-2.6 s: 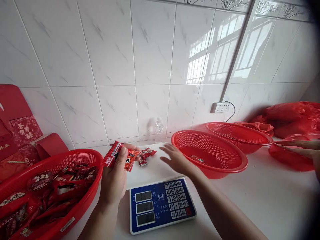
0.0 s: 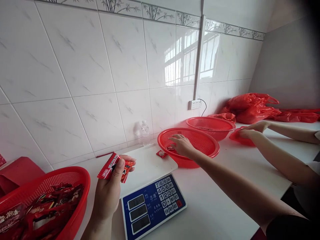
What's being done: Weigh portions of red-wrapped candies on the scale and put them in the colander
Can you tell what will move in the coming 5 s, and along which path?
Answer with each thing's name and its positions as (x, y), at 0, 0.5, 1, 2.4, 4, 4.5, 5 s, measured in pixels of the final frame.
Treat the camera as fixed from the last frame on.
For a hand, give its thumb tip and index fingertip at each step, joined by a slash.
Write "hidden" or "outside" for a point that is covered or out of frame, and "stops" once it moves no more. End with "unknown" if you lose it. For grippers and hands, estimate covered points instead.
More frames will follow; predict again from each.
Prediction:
bright red printed candy packet: (118, 167) (124, 167) (131, 162) (146, 157) (140, 158) stops
small red and white candy: (162, 154) (159, 152) (174, 148) (179, 150) stops
left hand: (120, 160)/(129, 161) (128, 158)/(135, 161) (138, 160)/(133, 158) (135, 159)/(125, 148) (58, 225)/(55, 214) unknown
right hand: (171, 144)/(167, 140) (163, 151)/(158, 151) (180, 157)/(173, 151) (148, 161)/(144, 155) (157, 145)/(156, 137) (156, 146)/(153, 141) (156, 147)/(153, 143)

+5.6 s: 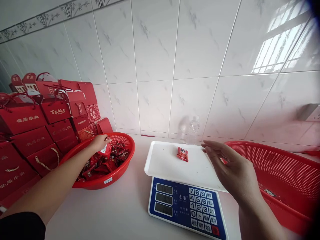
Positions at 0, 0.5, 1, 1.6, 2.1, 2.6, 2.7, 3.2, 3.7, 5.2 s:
small dark red candy with white lettering: hidden hidden hidden (162, 143) (167, 151) (170, 154) (171, 155) (175, 158) stops
red packet with round gold emblem: (104, 149) (133, 131) (170, 151) (188, 160) (200, 148) (202, 148) (201, 149) (201, 149) (193, 164) (191, 162)
gold and red snack packet: hidden (141, 137) (182, 153) (181, 158) (181, 158) (188, 157) (188, 157) (182, 147) (175, 137) (186, 147)
left hand: (112, 140)/(109, 142) (137, 124)/(136, 126) unknown
right hand: (206, 148)/(202, 144) (188, 153)/(184, 146) (173, 158)/(173, 144) (189, 157)/(188, 146) (203, 148)/(204, 137) (204, 147)/(203, 137) (203, 148)/(202, 138) (203, 148)/(201, 140) (191, 165)/(186, 164) (194, 149)/(194, 139)

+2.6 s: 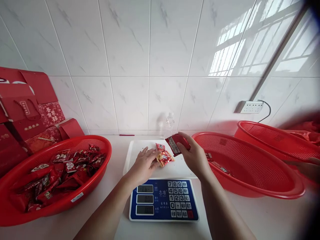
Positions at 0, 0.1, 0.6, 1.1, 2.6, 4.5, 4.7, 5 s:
red packet with round gold emblem: (177, 143) (176, 144) (176, 145) (170, 159) stops
gold and red snack packet: (165, 158) (165, 158) (158, 149) (149, 140) (161, 149) (178, 151) stops
left hand: (160, 163)/(163, 153) (162, 165)/(166, 157) (155, 153)/(158, 145) (149, 148)/(150, 138) (155, 151)/(159, 144) (83, 150)/(77, 152) (84, 151)/(77, 152) (85, 159)/(77, 154)
right hand: (179, 143)/(177, 133) (178, 143)/(176, 133) (178, 143)/(176, 136) (169, 161)/(164, 160) (170, 145)/(170, 135) (181, 140)/(179, 136) stops

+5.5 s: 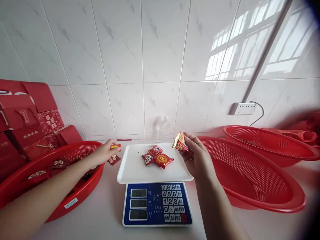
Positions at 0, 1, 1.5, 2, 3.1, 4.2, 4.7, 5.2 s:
gold and red snack packet: (181, 143) (185, 143) (185, 142) (190, 137) (102, 148) hidden hidden hidden
small red candy with yellow edge: (114, 155) (141, 153) (146, 154) stops
left hand: (122, 148)/(118, 147) (150, 148)/(148, 146) (154, 145)/(152, 141) unknown
right hand: (184, 136)/(184, 134) (191, 134)/(188, 132) (191, 134)/(188, 131) (201, 133)/(203, 129) (154, 159)/(152, 155) (152, 161)/(149, 157) stops

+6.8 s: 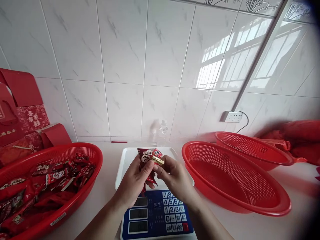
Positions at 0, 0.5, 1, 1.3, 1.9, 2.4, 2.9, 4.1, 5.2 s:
red packet with round gold emblem: (159, 168) (159, 168) (159, 168) (159, 168) (159, 168) (159, 168) (159, 168) (159, 168) (166, 164)
handful of red-wrapped candies: (149, 163) (118, 154) (125, 157) (144, 161) (148, 165) (139, 161) (126, 154) (143, 163) (131, 157)
left hand: (154, 160)/(155, 157) (121, 140)/(122, 146) (129, 144)/(130, 150) (150, 158)/(148, 158) (154, 160)/(154, 158) (143, 152)/(145, 152) (132, 145)/(130, 145) (153, 159)/(149, 156) (138, 152)/(137, 143)
right hand: (152, 164)/(155, 170) (163, 163)/(160, 157) (148, 178)/(144, 167) (161, 160)/(154, 162) (155, 164)/(156, 167) (148, 173)/(149, 173) (168, 157)/(168, 159) (166, 158)/(163, 162) (165, 161)/(163, 160)

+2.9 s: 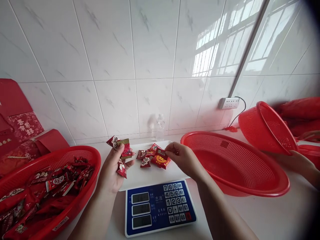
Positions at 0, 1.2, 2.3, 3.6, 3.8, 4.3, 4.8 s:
red packet with round gold emblem: (161, 160) (161, 160) (164, 159) (214, 169) stops
handful of red-wrapped candies: (121, 153) (139, 161) (126, 157) (125, 158) (126, 158) (120, 158) (115, 158)
left hand: (126, 144)/(125, 144) (148, 156)/(145, 153) (133, 150)/(131, 141) (132, 150)/(130, 141) (133, 150)/(132, 142) (127, 149)/(128, 143) (122, 149)/(124, 142)
right hand: (165, 152)/(165, 154) (161, 154)/(159, 157) (162, 156)/(160, 155) (142, 176)/(138, 169) (152, 171)/(146, 172) (151, 163)/(145, 164) (155, 167)/(150, 163)

